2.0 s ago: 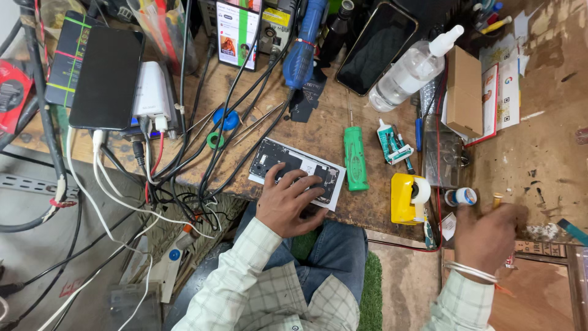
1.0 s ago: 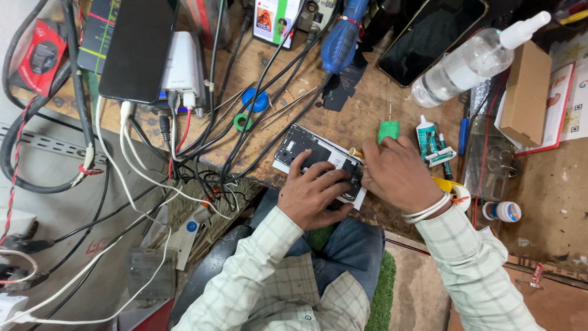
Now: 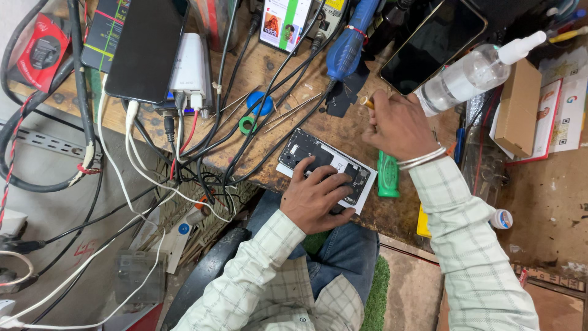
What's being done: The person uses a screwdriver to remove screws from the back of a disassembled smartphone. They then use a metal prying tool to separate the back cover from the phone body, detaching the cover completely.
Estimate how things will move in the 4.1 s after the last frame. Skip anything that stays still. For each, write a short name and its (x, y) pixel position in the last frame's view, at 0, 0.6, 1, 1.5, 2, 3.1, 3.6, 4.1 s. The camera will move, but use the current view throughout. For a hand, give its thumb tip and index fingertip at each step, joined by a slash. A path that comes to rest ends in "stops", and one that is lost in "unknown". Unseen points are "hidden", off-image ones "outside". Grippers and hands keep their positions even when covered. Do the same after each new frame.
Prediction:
gold precision screwdriver: (368, 104) (381, 99) (424, 152) (394, 163) (382, 162) (380, 162) (377, 161) (378, 166)
left hand: (351, 210)/(347, 191) (354, 216)/(350, 196) (352, 212)/(348, 192) (352, 211)/(348, 192) (353, 212)/(347, 193) (354, 210)/(348, 191) (346, 117)/(316, 82) (310, 5)/outside
right hand: (371, 132)/(378, 110) (382, 116)/(387, 102) (402, 155)/(411, 134) (384, 165)/(411, 138) (379, 161)/(389, 143) (385, 157)/(385, 142) (383, 160)/(389, 143) (380, 167)/(383, 150)

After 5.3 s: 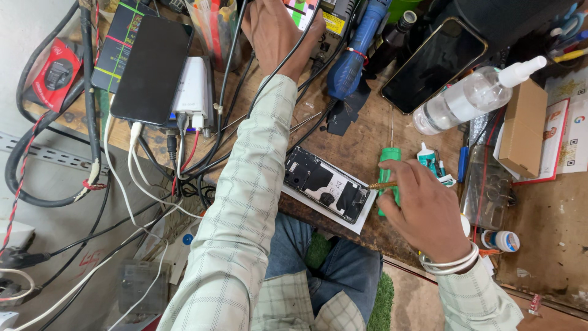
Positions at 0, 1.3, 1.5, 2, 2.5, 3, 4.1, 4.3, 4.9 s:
gold precision screwdriver: (384, 185) (367, 188) (362, 187) (356, 183) (381, 178) (356, 190) stops
disassembled smartphone with exposed internals: (325, 185) (318, 186) (315, 186) (312, 186) (316, 186) (316, 187) (311, 184) stops
left hand: (320, 16)/outside (343, 212)/(339, 190) (344, 215)/(337, 190) (342, 215)/(333, 190) (343, 215)/(335, 190) (345, 216)/(336, 191) (341, 214)/(332, 187) stops
right hand: (386, 189)/(387, 169) (366, 194)/(368, 155) (359, 193)/(359, 149) (357, 192)/(350, 153) (370, 189)/(375, 151) (357, 195)/(353, 162) (356, 197)/(359, 161) (355, 200)/(353, 160) (353, 203)/(353, 168)

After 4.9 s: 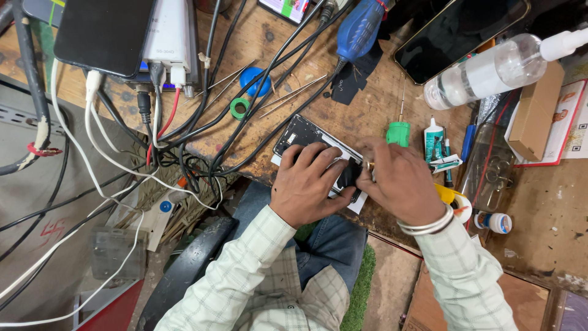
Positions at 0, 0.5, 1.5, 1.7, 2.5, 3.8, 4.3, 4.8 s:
gold precision screwdriver: (370, 166) (419, 170) (427, 185) (413, 190) (400, 174) (384, 127) (380, 124) (377, 122)
disassembled smartphone with exposed internals: (320, 158) (321, 158) (331, 132) (335, 134) (333, 131) (323, 131) (324, 134) (324, 138)
long metal tweezers (prying tool): (293, 95) (293, 95) (293, 95) (293, 95) (293, 95) (293, 95) (293, 95) (280, 98)
left hand: (351, 190)/(343, 162) (350, 190)/(345, 160) (344, 179)/(357, 155) (347, 176)/(351, 151) (343, 168)/(354, 145) (348, 162)/(348, 150) (348, 160)/(344, 153) (349, 160)/(344, 153)
right hand: (362, 178)/(367, 142) (400, 174)/(422, 149) (437, 190)/(437, 185) (408, 195)/(413, 184) (405, 191)/(405, 174) (384, 153)/(383, 140) (310, 88)/(306, 82) (303, 81)/(301, 81)

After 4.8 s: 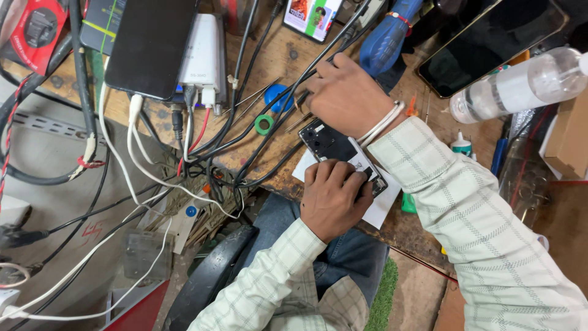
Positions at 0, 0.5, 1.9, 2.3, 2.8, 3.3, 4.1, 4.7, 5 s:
gold precision screwdriver: (399, 146) (395, 144) (395, 144) (395, 144) (395, 144) (395, 144) (395, 144) (396, 136) (453, 165)
long metal tweezers (prying tool): (301, 121) (391, 98) (414, 202) (422, 200) (444, 98) (440, 87) (426, 83) (416, 103) (416, 103)
right hand: (322, 106)/(321, 106) (419, 137)/(414, 117) (392, 196)/(403, 188) (395, 194)/(408, 189) (425, 102)/(434, 98) (416, 88)/(427, 92) (422, 100)/(427, 107) (393, 151)/(404, 148) (451, 169)/(460, 165)

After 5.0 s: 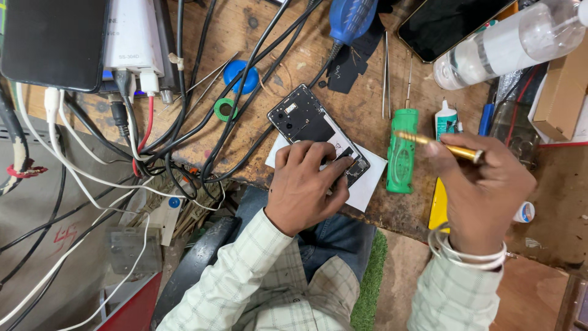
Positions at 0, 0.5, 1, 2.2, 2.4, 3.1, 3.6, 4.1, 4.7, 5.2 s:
gold precision screwdriver: (435, 145) (395, 186) (389, 186) (378, 179) (369, 179) (396, 171) (359, 170) (381, 138) (404, 68) (400, 174)
left hand: (345, 181)/(351, 161) (362, 196)/(353, 160) (363, 198)/(352, 162) (362, 197)/(354, 163) (361, 199)/(355, 164) (363, 198)/(355, 162) (350, 207)/(347, 166) (355, 208)/(352, 157) (354, 206)/(349, 156) (357, 200)/(348, 152)
right hand: (434, 148)/(445, 143) (398, 187)/(429, 161) (387, 188)/(412, 160) (375, 195)/(395, 173) (370, 195)/(380, 169) (383, 178)/(433, 160) (354, 194)/(378, 123) (374, 153)/(399, 88) (407, 77)/(413, 37) (408, 179)/(442, 155)

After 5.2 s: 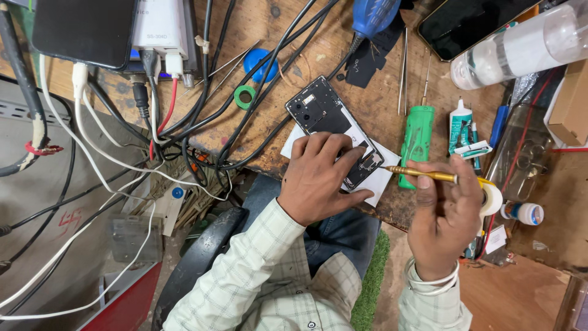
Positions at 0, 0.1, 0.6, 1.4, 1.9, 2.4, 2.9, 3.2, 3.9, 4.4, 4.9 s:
gold precision screwdriver: (419, 173) (413, 174) (414, 176) (397, 174) (404, 169) (414, 162) (426, 164) (392, 161) (368, 155) (401, 60) (459, 108)
right hand: (423, 178)/(460, 157) (419, 181)/(449, 158) (417, 183)/(448, 158) (400, 186)/(412, 168) (402, 181)/(405, 155) (395, 168)/(440, 151) (408, 170)/(466, 156) (379, 178)/(426, 130) (369, 179)/(391, 114) (399, 83)/(423, 16) (449, 125)/(467, 108)

